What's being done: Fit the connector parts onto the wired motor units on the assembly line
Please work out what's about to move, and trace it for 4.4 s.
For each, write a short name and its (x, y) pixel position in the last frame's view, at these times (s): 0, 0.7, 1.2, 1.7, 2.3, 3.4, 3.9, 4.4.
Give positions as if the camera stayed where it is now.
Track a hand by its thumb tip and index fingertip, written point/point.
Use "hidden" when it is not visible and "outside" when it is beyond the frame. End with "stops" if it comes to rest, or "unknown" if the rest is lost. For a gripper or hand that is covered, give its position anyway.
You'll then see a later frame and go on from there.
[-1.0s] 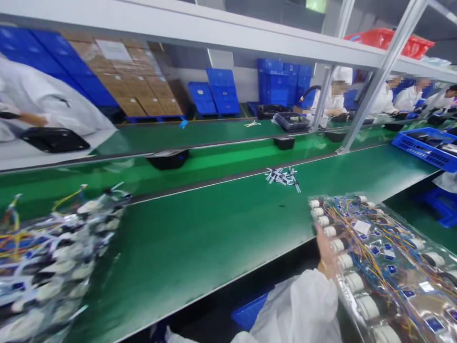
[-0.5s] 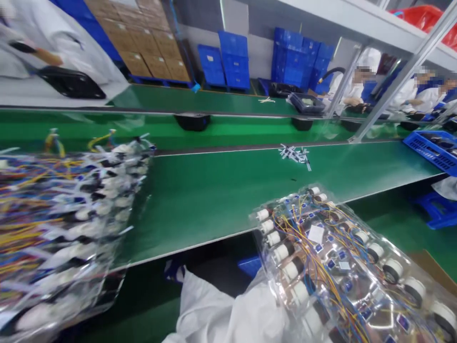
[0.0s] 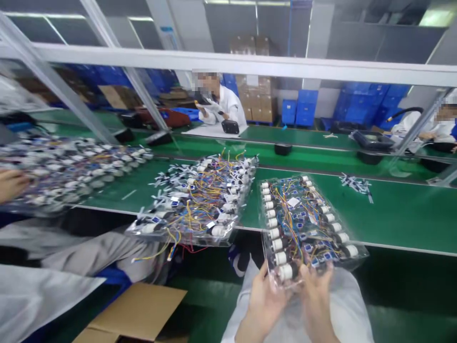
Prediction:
clear plastic tray of wired motors: (303, 227) (284, 209) (283, 202) (289, 187) stops
white paper slip: (293, 202) (283, 187) (282, 185) (279, 190) (277, 183) (322, 135) (373, 130) (436, 125)
white paper slip: (313, 218) (291, 205) (291, 203) (289, 199) (290, 199) (300, 191) (346, 183) (350, 190)
bunch of wired motor units: (323, 210) (310, 202) (305, 194) (306, 182) stops
left hand: (276, 258)/(284, 262) (248, 246)/(250, 243) (257, 250)/(256, 256) (285, 219)/(284, 214) (287, 207)/(289, 208) (292, 193)/(295, 200) (339, 185)/(343, 185) (346, 191)/(352, 192)
right hand: (305, 265)/(325, 252) (348, 216)/(344, 216) (293, 172)/(294, 169) (280, 191)/(279, 190) (281, 184)/(276, 186) (324, 134)/(325, 134) unknown

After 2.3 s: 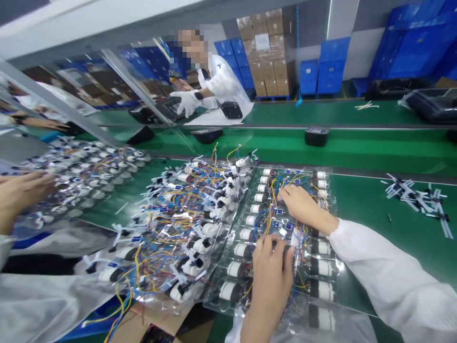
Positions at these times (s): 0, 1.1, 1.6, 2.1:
white paper slip: (281, 196) (365, 122) outside hidden
white paper slip: (294, 239) (310, 243) (405, 209) (406, 212)
left hand: (290, 248)/(294, 248) (296, 240)/(302, 250) (388, 210)/(395, 209) (397, 210)/(409, 212)
right hand: (287, 198)/(279, 201) (371, 119)/(374, 118) unknown

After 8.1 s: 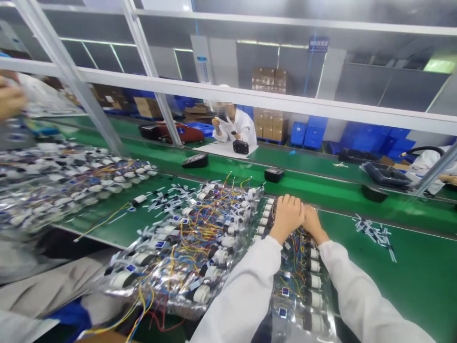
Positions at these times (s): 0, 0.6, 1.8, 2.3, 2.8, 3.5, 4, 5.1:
bunch of wired motor units: (312, 246) (308, 241) hidden hidden hidden (304, 227) (325, 213) (434, 259)
left hand: (303, 206)/(298, 207) (285, 202)/(282, 191) (288, 203)/(282, 196) (286, 207)/(282, 196) (286, 209)/(283, 196) (287, 203)/(283, 197) stops

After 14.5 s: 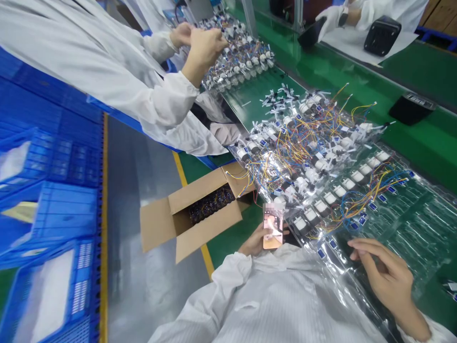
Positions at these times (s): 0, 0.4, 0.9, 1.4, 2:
left hand: (275, 228)/(280, 223) (276, 219)/(279, 221) (272, 216)/(275, 219) (272, 215)/(274, 218) (277, 224)/(277, 219)

